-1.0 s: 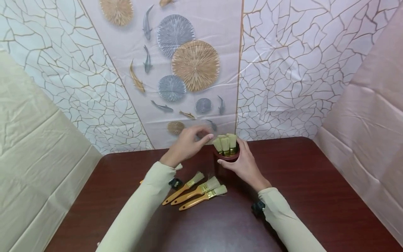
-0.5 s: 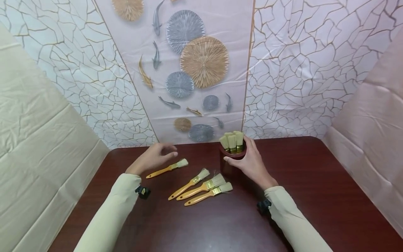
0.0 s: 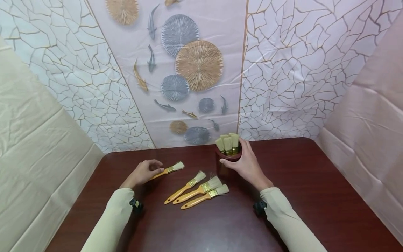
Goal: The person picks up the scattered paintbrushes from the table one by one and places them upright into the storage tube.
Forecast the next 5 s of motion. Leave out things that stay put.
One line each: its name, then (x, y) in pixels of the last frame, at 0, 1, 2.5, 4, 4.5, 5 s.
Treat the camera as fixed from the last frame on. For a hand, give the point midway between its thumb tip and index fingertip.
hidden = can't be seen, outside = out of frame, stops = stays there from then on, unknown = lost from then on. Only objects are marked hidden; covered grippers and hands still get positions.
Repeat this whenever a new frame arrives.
narrow paintbrush with orange handle: (166, 171) (168, 170) (179, 156) (232, 131) (236, 147) (236, 149)
left hand: (168, 167) (172, 169) (187, 153) (235, 121) (243, 141) (243, 136)

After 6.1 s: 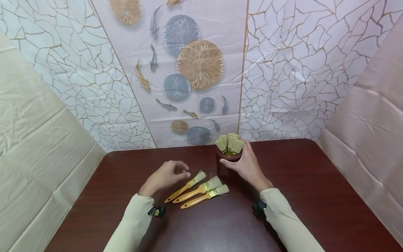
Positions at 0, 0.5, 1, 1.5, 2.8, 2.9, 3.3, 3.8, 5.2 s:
narrow paintbrush with orange handle: (187, 186) (190, 185) (190, 184) (192, 183) (213, 126) (216, 126) (222, 137) (226, 148) hidden
left hand: (194, 172) (195, 185) (196, 184) (199, 184) (215, 114) (218, 114) (226, 123) (232, 139) (216, 152)

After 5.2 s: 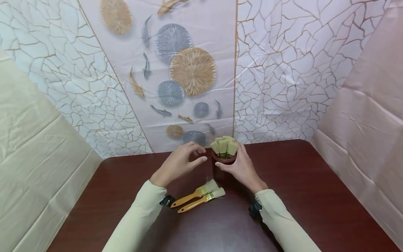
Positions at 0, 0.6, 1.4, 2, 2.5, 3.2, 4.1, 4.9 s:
wide paintbrush with orange handle: (198, 193) (198, 193) (198, 191) (197, 191) (198, 190) (196, 176) (208, 132) (218, 149)
left hand: (210, 155) (199, 180) (202, 190) (204, 191) (207, 190) (205, 174) (212, 123) (223, 139)

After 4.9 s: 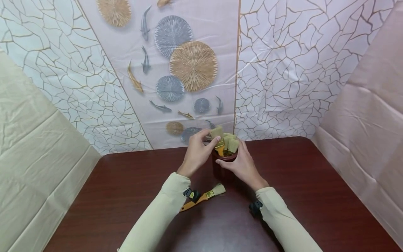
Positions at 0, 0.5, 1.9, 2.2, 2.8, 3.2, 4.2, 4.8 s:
narrow paintbrush with orange handle: (203, 197) (203, 197) (203, 197) (203, 197) (208, 196) (209, 196) (210, 153) (224, 135)
left hand: (224, 136) (225, 141) (208, 169) (212, 187) (217, 197) (218, 198) (220, 146) (227, 125)

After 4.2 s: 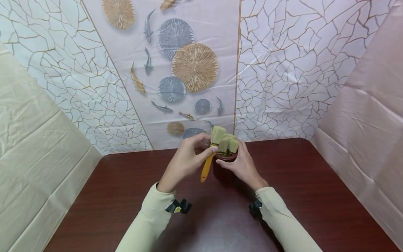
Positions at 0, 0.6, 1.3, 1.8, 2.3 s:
narrow paintbrush with orange handle: (211, 153) (225, 135) (225, 146) (227, 150) (228, 150)
left hand: (221, 146) (228, 125) (231, 134) (233, 143) (232, 147)

